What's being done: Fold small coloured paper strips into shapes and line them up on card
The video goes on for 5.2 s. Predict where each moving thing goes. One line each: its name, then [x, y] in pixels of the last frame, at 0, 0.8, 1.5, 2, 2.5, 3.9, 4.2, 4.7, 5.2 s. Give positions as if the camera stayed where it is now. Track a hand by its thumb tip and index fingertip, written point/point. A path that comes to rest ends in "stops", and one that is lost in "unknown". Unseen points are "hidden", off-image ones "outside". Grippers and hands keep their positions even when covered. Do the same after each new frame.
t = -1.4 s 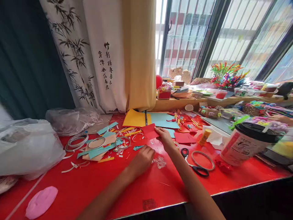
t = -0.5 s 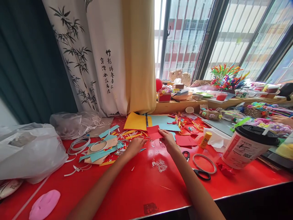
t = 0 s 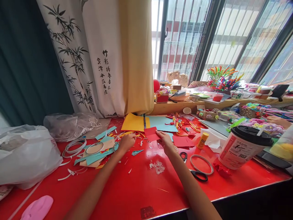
red paper square: [152, 134] [136, 144] [141, 143] [137, 149] [138, 150] [140, 155] [140, 155] [140, 156] [139, 159]
left hand: [133, 138]/[135, 143] [129, 139]/[133, 135] [135, 145]/[137, 140] [133, 143]/[133, 137] [134, 144]/[137, 141] [137, 146]/[139, 143] [137, 146]/[140, 144] [136, 147]/[138, 151] [139, 150]/[134, 155]
right hand: [156, 131]/[155, 132] [139, 141]/[140, 144] [146, 134]/[140, 138] [139, 141]/[137, 141] [140, 139]/[137, 141] [138, 142]/[140, 148] [139, 143]/[140, 148] [139, 144]/[140, 147] [138, 146]/[138, 149]

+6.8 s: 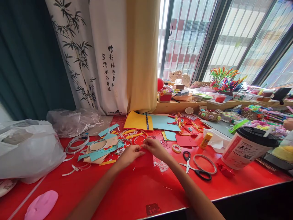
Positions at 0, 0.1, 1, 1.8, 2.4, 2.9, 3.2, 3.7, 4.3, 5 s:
red paper square: [145, 159] [144, 159] [144, 149] [173, 153] stops
pointed red folded paper shape: hidden hidden hidden hidden [171, 117] [139, 134] [143, 137] [143, 140] [148, 136] [150, 137]
left hand: [145, 152]/[142, 155] [144, 151]/[141, 154] [144, 147]/[141, 141] [142, 145]/[141, 146] [142, 146]/[143, 148] [138, 140]/[137, 135] [142, 143]/[142, 140] [139, 142]/[140, 142] [139, 141]/[140, 137] [142, 145]/[145, 143]
right hand: [142, 145]/[144, 148] [142, 144]/[144, 147] [146, 140]/[144, 142] [181, 132]/[181, 132] [170, 121]/[169, 122] [144, 141]/[138, 138] [148, 143]/[140, 140] [144, 141]/[141, 140] [147, 138]/[144, 139] [151, 134]/[147, 134]

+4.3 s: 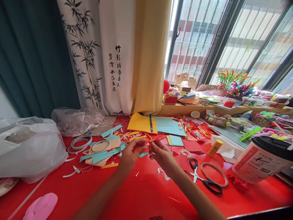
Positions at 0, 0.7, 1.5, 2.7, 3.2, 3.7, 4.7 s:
pointed red folded paper shape: [155, 141] [156, 142] [147, 151] [143, 151] [147, 146] [158, 139] [154, 133]
left hand: [145, 146]/[145, 142] [148, 150]/[151, 148] [147, 147]/[146, 149] [141, 141]/[146, 148] [147, 145]/[144, 143] [148, 149]/[144, 146] [148, 148]/[149, 146]
right hand: [154, 143]/[150, 143] [158, 139]/[153, 138] [147, 152]/[146, 162] [147, 152]/[145, 164] [149, 150]/[145, 157] [153, 144]/[150, 146] [152, 146]/[150, 139]

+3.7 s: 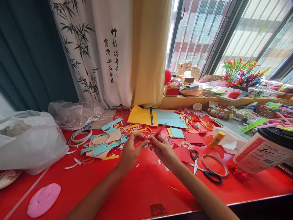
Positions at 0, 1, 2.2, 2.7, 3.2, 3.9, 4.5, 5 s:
pointed red folded paper shape: [158, 131] [154, 125] [151, 125] [148, 125] [145, 126] [141, 131] [149, 127] [148, 129]
left hand: [148, 142]/[144, 139] [148, 141]/[149, 139] [150, 143]/[150, 141] [145, 139]/[147, 137] [143, 138]/[147, 137] [143, 140]/[142, 140] [147, 140]/[149, 137] [144, 139]/[146, 138]
right hand: [153, 137]/[151, 138] [152, 138]/[150, 132] [152, 139]/[151, 135] [150, 142]/[148, 131] [149, 141]/[147, 133] [149, 142]/[145, 139] [150, 140]/[149, 139] [147, 142]/[143, 142]

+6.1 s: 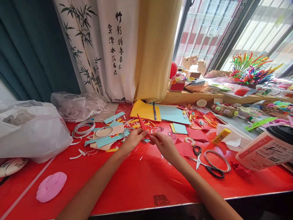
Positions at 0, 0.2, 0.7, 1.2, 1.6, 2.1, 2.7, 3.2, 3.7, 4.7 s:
pointed red folded paper shape: [142, 124] [142, 125] [145, 127] [145, 138] [150, 133] [153, 131] [156, 130] hidden hidden [158, 128]
thin white tape roll: [104, 131] [104, 131] [104, 131] [104, 131] [133, 134] [152, 138] [151, 136] [150, 135] [151, 136] [152, 130]
left hand: [149, 131]/[150, 135] [149, 131]/[152, 134] [150, 131]/[149, 140] [111, 133]/[110, 134] [130, 128]/[134, 126] [148, 138]/[147, 140] [149, 136]/[149, 133] [148, 135]/[147, 126] [151, 138]/[152, 139] [143, 130]/[145, 123]
right hand: [152, 136]/[149, 139] [153, 135]/[150, 136] [151, 139]/[150, 140] [150, 138]/[150, 138] [157, 134]/[153, 131] [156, 137]/[153, 137] [153, 139]/[153, 139] stops

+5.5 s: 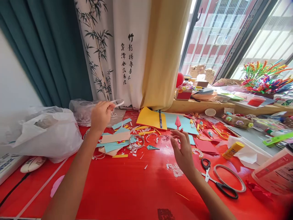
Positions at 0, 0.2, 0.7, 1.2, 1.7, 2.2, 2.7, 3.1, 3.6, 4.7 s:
pointed red folded paper shape: [178, 123] [172, 122] [167, 126] [165, 138] [167, 137] [166, 137] [163, 139] [161, 141] [159, 144] [162, 136]
thin white tape roll: [116, 103] [120, 112] hidden hidden hidden hidden hidden hidden hidden hidden
small thin tape ring: [136, 142] [136, 142] [144, 135] [168, 136] [162, 139] [161, 142] [159, 143] hidden hidden hidden
left hand: [115, 106]/[119, 107] [127, 119]/[129, 117] [140, 137]/[141, 138] [159, 146]/[159, 141] [156, 146]/[159, 150] [158, 146]/[161, 143] [156, 145]/[157, 149] [153, 147]/[157, 151] [154, 151]/[159, 154] [148, 149]/[156, 150]
right hand: [172, 139]/[171, 132] [165, 143]/[163, 134] [160, 146]/[159, 136] [166, 144]/[163, 148] [162, 150]/[159, 151] [163, 149]/[158, 149] [162, 148]/[157, 151] [161, 149]/[157, 155] [162, 151]/[158, 157] [163, 151]/[158, 153]

